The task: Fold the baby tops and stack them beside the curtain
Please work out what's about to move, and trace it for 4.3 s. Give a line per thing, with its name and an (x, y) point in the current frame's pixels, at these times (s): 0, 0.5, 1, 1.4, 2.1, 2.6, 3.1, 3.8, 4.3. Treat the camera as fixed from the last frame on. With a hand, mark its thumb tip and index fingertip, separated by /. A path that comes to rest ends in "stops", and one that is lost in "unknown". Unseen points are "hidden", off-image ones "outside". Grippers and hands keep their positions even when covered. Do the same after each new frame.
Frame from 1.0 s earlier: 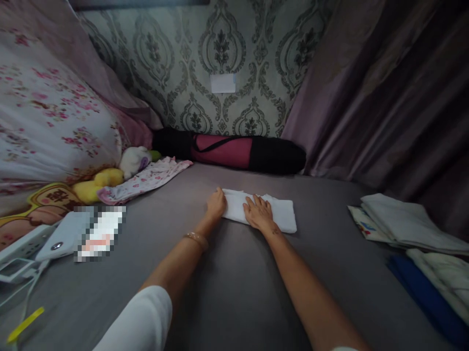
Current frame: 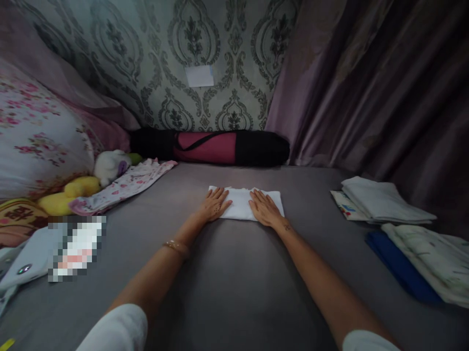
left hand: (230, 202)/(229, 192) (220, 200)/(220, 191) (213, 202)/(213, 193) (211, 205)/(214, 196) (209, 204)/(213, 196) (208, 202)/(210, 196) (205, 200)/(208, 194) (198, 196)/(202, 191) (200, 197)/(205, 196)
right hand: (250, 203)/(251, 193) (266, 203)/(264, 194) (265, 199)/(267, 189) (260, 204)/(264, 195) (241, 202)/(243, 193) (227, 201)/(231, 192) (217, 197)/(220, 188) (202, 201)/(204, 191) (220, 189)/(221, 183)

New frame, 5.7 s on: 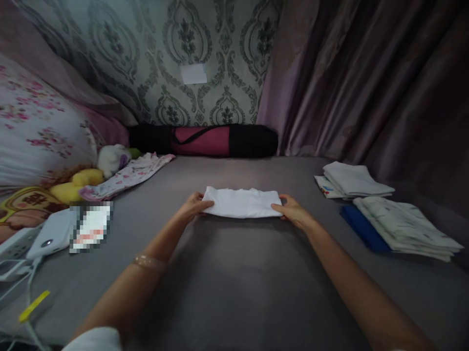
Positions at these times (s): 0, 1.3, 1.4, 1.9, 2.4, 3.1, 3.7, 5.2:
white baby top: (243, 203) (242, 207) (242, 207) (242, 207) (240, 206) (236, 204) (229, 205) (218, 204)
right hand: (272, 204)/(276, 196) (262, 207)/(259, 198) (270, 202)/(266, 196) (273, 208)/(277, 213) unknown

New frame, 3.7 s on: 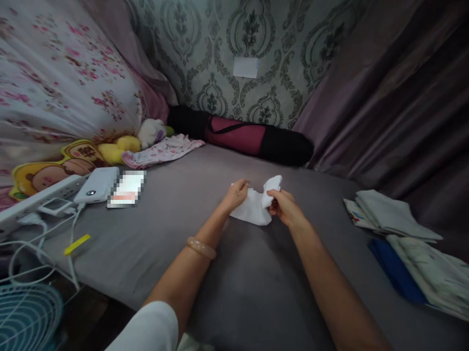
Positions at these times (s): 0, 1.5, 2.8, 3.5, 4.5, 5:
white baby top: (257, 205) (245, 201) (246, 200) (246, 200) (251, 200) (266, 184)
left hand: (246, 185)/(251, 184) (231, 198)/(233, 188) (215, 188)/(220, 186) (222, 189)/(222, 196) (247, 194)/(239, 187) (272, 206)/(271, 193)
right hand: (265, 194)/(266, 192) (256, 188)/(254, 179) (228, 199)/(230, 187) (240, 195)/(237, 183) unknown

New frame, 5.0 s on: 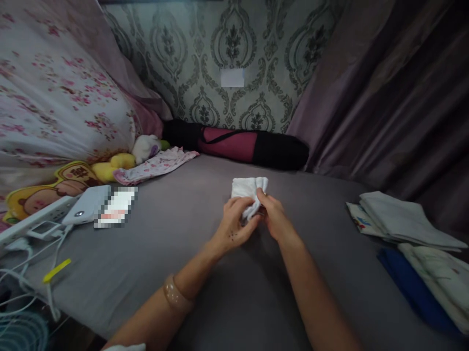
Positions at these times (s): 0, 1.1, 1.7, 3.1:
white baby top: (249, 195) (250, 211) stops
left hand: (258, 218)/(257, 204) (243, 209)/(237, 205) (243, 202)/(242, 191) (278, 214)/(274, 199)

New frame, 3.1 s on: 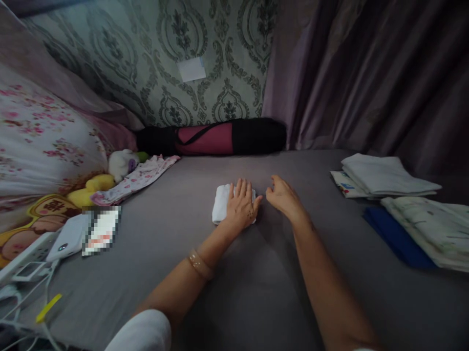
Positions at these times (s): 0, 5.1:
white baby top: (233, 204) (381, 164)
left hand: (260, 199)/(256, 185) (256, 225)/(263, 220)
right hand: (268, 189)/(266, 178) (383, 144)/(387, 149)

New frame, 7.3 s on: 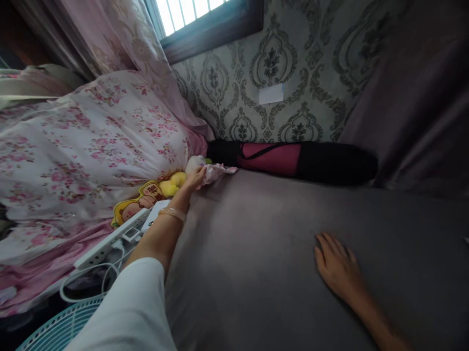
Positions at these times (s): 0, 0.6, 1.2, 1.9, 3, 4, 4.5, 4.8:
pink patterned baby top: (215, 174) (262, 205) (289, 228) (293, 231) (326, 244) (352, 255) (351, 241) (325, 218)
left hand: (206, 168)/(206, 175) (290, 198)/(287, 198) (330, 255)/(334, 248) (308, 231)/(301, 227) (289, 215)/(290, 217) (299, 205)/(286, 197) (299, 150)/(290, 155) (278, 131)/(272, 133)
right hand: (318, 250)/(313, 239) (320, 252)/(315, 240) (340, 257)/(335, 223) (339, 240)/(337, 240) (378, 246)/(373, 241) (443, 234)/(448, 242) outside outside

